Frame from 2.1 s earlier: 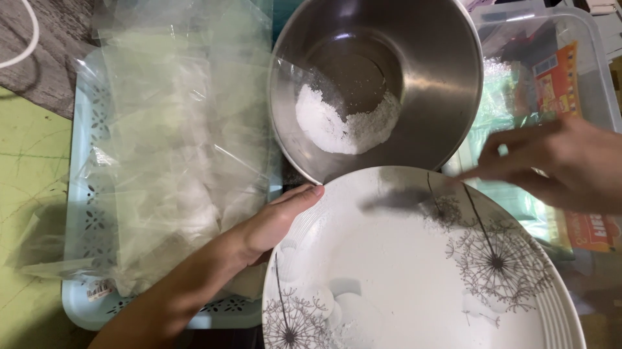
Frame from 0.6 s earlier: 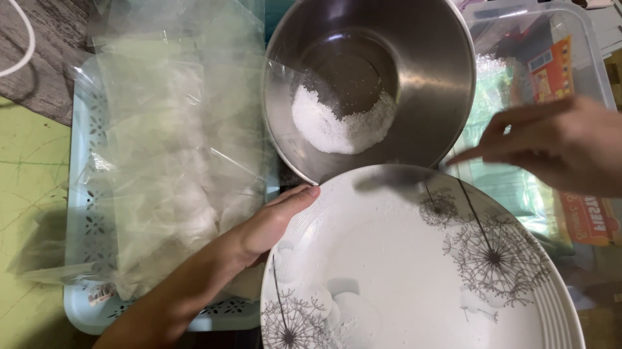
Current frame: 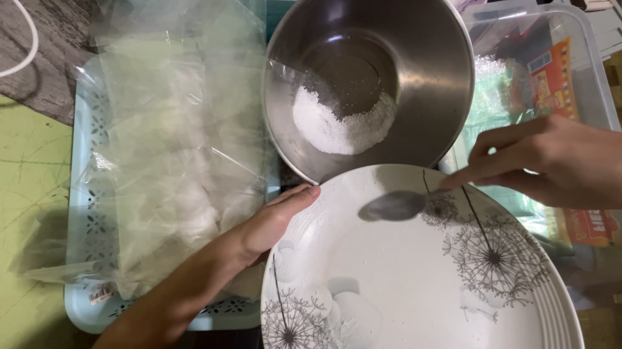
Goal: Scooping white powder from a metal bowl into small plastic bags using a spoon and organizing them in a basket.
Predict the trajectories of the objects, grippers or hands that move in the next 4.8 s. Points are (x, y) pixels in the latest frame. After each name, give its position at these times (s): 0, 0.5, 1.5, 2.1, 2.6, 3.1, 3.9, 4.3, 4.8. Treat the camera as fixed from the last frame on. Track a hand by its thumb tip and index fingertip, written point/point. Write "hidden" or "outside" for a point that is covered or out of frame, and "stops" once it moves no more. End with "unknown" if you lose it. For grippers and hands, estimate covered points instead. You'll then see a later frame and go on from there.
white plate with dandelion pattern: (418, 286) (415, 283) (367, 307) (373, 274) (373, 265) (377, 267) (378, 267) (372, 255) (375, 257)
metal spoon: (437, 194) (426, 174) (425, 223) (407, 219) (394, 208) (391, 208) (387, 223) (375, 230) (367, 219)
left hand: (313, 188)/(315, 184) (312, 185)/(316, 181) (306, 208)/(324, 193) (320, 193)/(325, 178) (317, 183)/(313, 192) (342, 188)/(330, 202) (360, 185)/(344, 196) (330, 181)/(324, 193) (333, 175)/(331, 178)
right hand: (482, 181)/(442, 181) (477, 163)/(438, 166) (474, 219)/(432, 208) (438, 213)/(411, 201) (396, 210)/(386, 200) (392, 210)/(399, 201) (388, 219)/(401, 214) (376, 228)/(379, 222) (370, 219)/(364, 210)

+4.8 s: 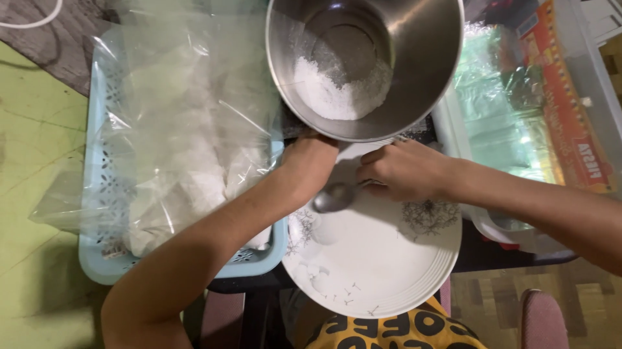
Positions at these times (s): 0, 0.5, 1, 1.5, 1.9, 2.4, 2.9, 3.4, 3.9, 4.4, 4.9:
metal spoon: (360, 186) (369, 171) (382, 149) stops
green pack of plastic bags: (489, 93) (489, 93) (489, 93) (489, 93) (489, 93) (489, 93) (489, 93) (511, 111) (510, 112) (520, 106) (457, 136)
left hand: (327, 148)/(325, 153) (335, 165)/(347, 169) (364, 158)/(368, 160) (352, 168)/(366, 168) (362, 167)/(364, 174) (358, 170)/(365, 175) (360, 170)/(365, 171) (356, 168)/(361, 171) (360, 165)/(364, 169) (360, 169)/(365, 174) (408, 195)/(404, 135)
right hand: (363, 187)/(358, 180) (371, 184)/(367, 174) (476, 51)/(466, 28) (460, 69)/(461, 63) (469, 61)/(478, 63) (458, 63)/(479, 77) (447, 75)/(468, 58) (467, 53)/(468, 54) (501, 79)/(513, 49) (539, 83)/(545, 76) unknown

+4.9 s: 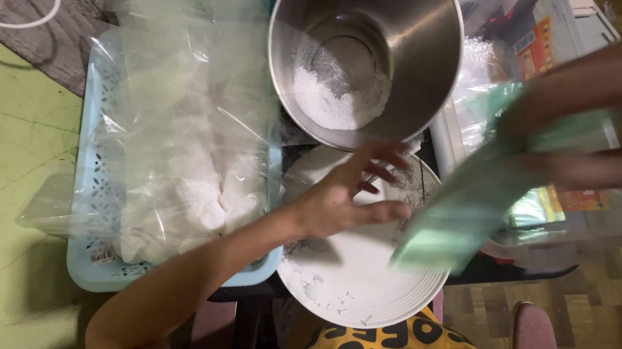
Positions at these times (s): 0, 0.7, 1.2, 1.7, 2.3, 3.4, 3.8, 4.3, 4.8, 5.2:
green pack of plastic bags: (453, 162) (375, 198) (373, 209) (375, 202) (380, 201) (388, 205) (385, 211) (389, 208) (390, 206) (391, 198)
left hand: (407, 213)/(404, 150) (390, 208)/(399, 209) (389, 214)/(389, 217) (384, 202)/(393, 204) (396, 213)/(396, 192) (401, 229)/(423, 223) (398, 230)/(416, 213) (407, 229)/(416, 216) (394, 189)/(405, 189) (393, 189)/(420, 198)

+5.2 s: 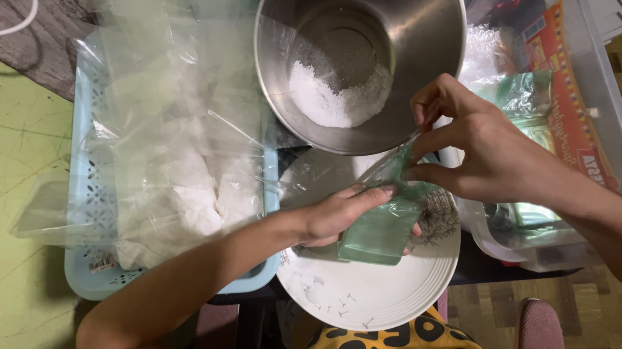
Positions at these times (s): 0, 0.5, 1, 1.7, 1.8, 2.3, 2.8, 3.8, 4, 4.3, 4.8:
green pack of plastic bags: (387, 206) (385, 208) (385, 210) (383, 211) (383, 211) (387, 207) (378, 202) (486, 125) (550, 100) (485, 86) (485, 86)
left hand: (392, 190)/(421, 198) (387, 184)/(427, 210) (395, 206)/(425, 228) (402, 232)/(418, 216) (402, 235)/(422, 215) (396, 196)/(427, 212) (385, 178)/(416, 191) (389, 186)/(410, 162) (397, 185)/(418, 194) (394, 186)/(412, 196) (399, 226)/(424, 187)
right hand: (406, 178)/(406, 168) (414, 191)/(400, 183) (405, 211)/(409, 194) (403, 205)/(392, 193) (402, 200)/(400, 187) (421, 138)/(418, 125) (608, 69)/(604, 80) (535, 75)/(538, 71) (522, 60)/(520, 54) (489, 89)/(492, 82) (424, 141)/(417, 144)

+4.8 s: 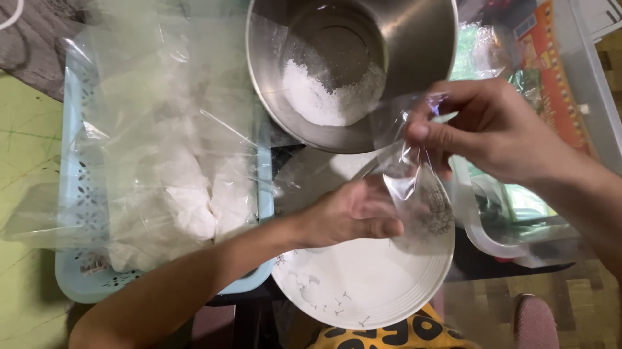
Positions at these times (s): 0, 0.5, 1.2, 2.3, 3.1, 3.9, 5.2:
metal spoon: (369, 169) (369, 169) (369, 169) (369, 169) (375, 173) (354, 36) (345, 87)
small clear plastic bag: (408, 170) (364, 213) (359, 217) (352, 220) (352, 228) (349, 230) (346, 229)
left hand: (393, 222)/(418, 183) (383, 191)/(390, 194) (369, 191)/(373, 177) (374, 201)/(374, 171) (373, 212)/(380, 200) (373, 212)/(374, 160) (370, 209)/(376, 156)
right hand: (417, 137)/(410, 140) (394, 167)/(392, 145) (393, 175)/(391, 151) (389, 188)/(371, 180) (404, 173)/(391, 166) (382, 34)/(380, 40) (366, 87)/(364, 83)

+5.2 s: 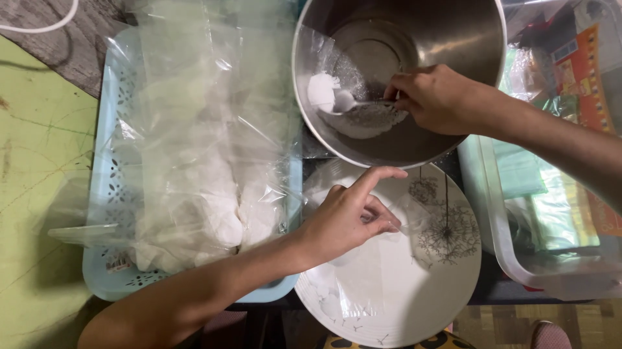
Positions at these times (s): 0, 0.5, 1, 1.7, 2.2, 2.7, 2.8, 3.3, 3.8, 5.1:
metal spoon: (377, 103) (430, 98) (490, 165) (462, 107) (380, 64) (415, 103) (419, 105) (432, 105) (402, 125) (400, 126)
stainless steel bowl: (399, 68) (399, 68) (399, 68) (399, 68) (399, 68) (399, 68) (399, 68) (399, 68) (399, 68) (410, 79)
small clear plastic bag: (371, 247) (372, 246) (373, 245) (373, 244) (380, 234) (374, 239) (375, 240) (373, 238) (368, 237) (373, 229)
left hand: (397, 228)/(406, 176) (399, 226)/(402, 179) (401, 225)/(398, 179) (402, 225)/(400, 175) (378, 209)/(408, 183) (384, 215)/(401, 201) (386, 216)/(400, 201) (387, 213)/(396, 183) (389, 204)/(386, 181) (367, 173)/(370, 190)
right hand: (395, 103)/(394, 99) (468, 99)/(458, 89) (517, 161)/(513, 149) (498, 88)/(493, 99) (394, 65)/(380, 57) (457, 99)/(431, 87) (461, 101)/(442, 92) (451, 98)/(461, 97) (422, 118)/(423, 113) (414, 140)/(418, 127)

